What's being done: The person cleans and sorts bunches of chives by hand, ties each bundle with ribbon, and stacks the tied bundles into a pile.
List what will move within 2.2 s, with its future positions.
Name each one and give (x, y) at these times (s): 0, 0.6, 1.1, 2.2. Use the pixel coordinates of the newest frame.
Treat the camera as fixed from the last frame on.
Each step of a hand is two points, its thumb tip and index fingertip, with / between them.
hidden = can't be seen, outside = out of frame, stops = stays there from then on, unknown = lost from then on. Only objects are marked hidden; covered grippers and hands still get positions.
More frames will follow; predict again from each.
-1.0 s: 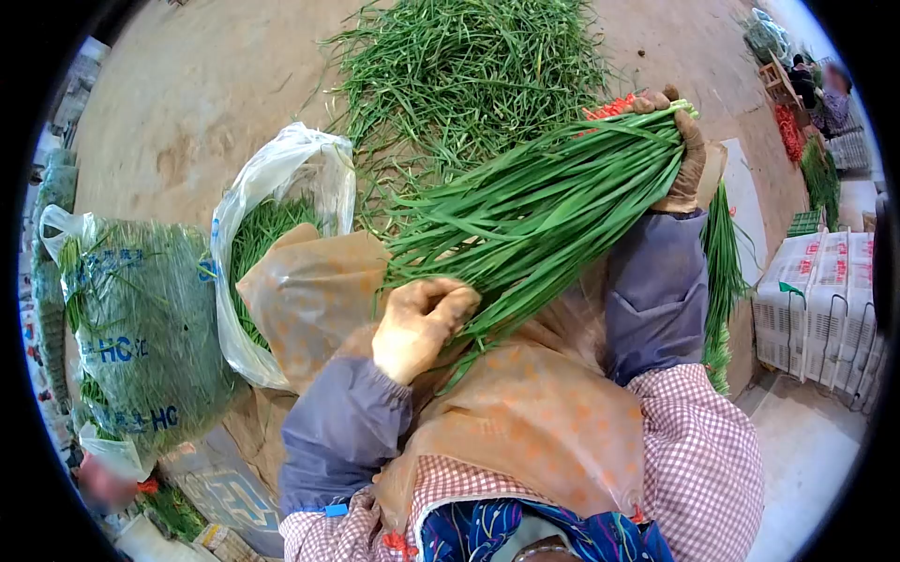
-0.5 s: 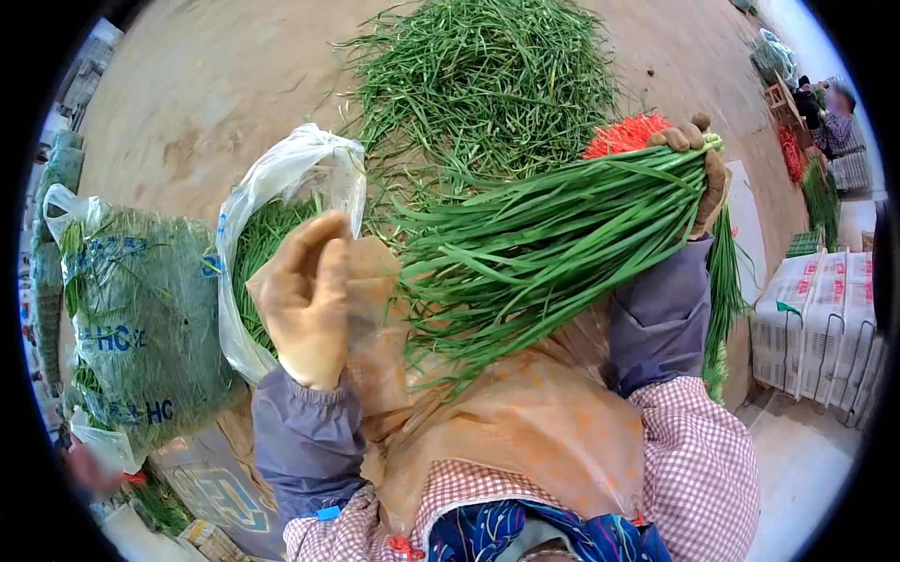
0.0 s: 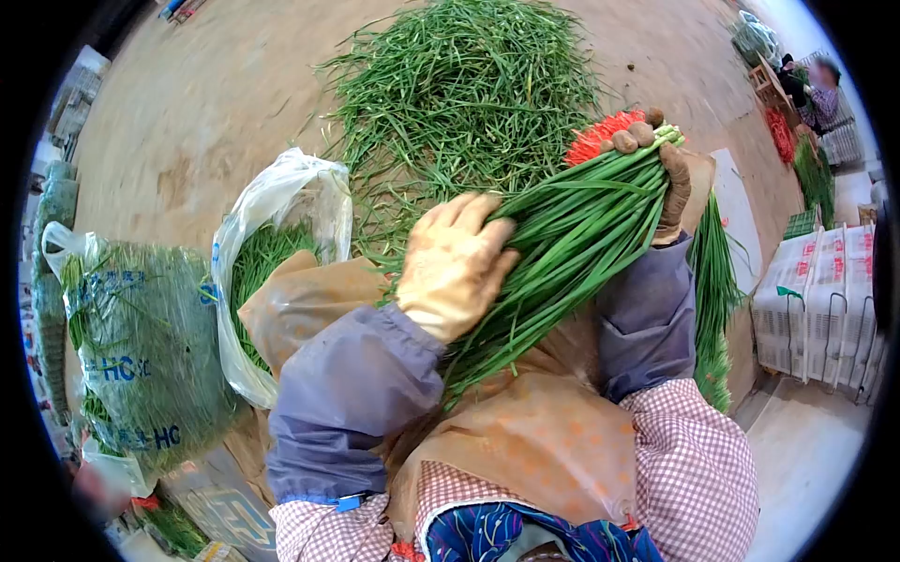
bunch of green chives: (562, 246) (561, 229) (649, 252) (692, 272)
left hand: (506, 254)/(507, 227) (507, 245)/(449, 114) (669, 298)/(603, 187) (686, 354)/(680, 320)
right hand: (673, 150)/(654, 111) (575, 151)/(577, 117) (671, 187)/(669, 143) (671, 161)/(665, 158)

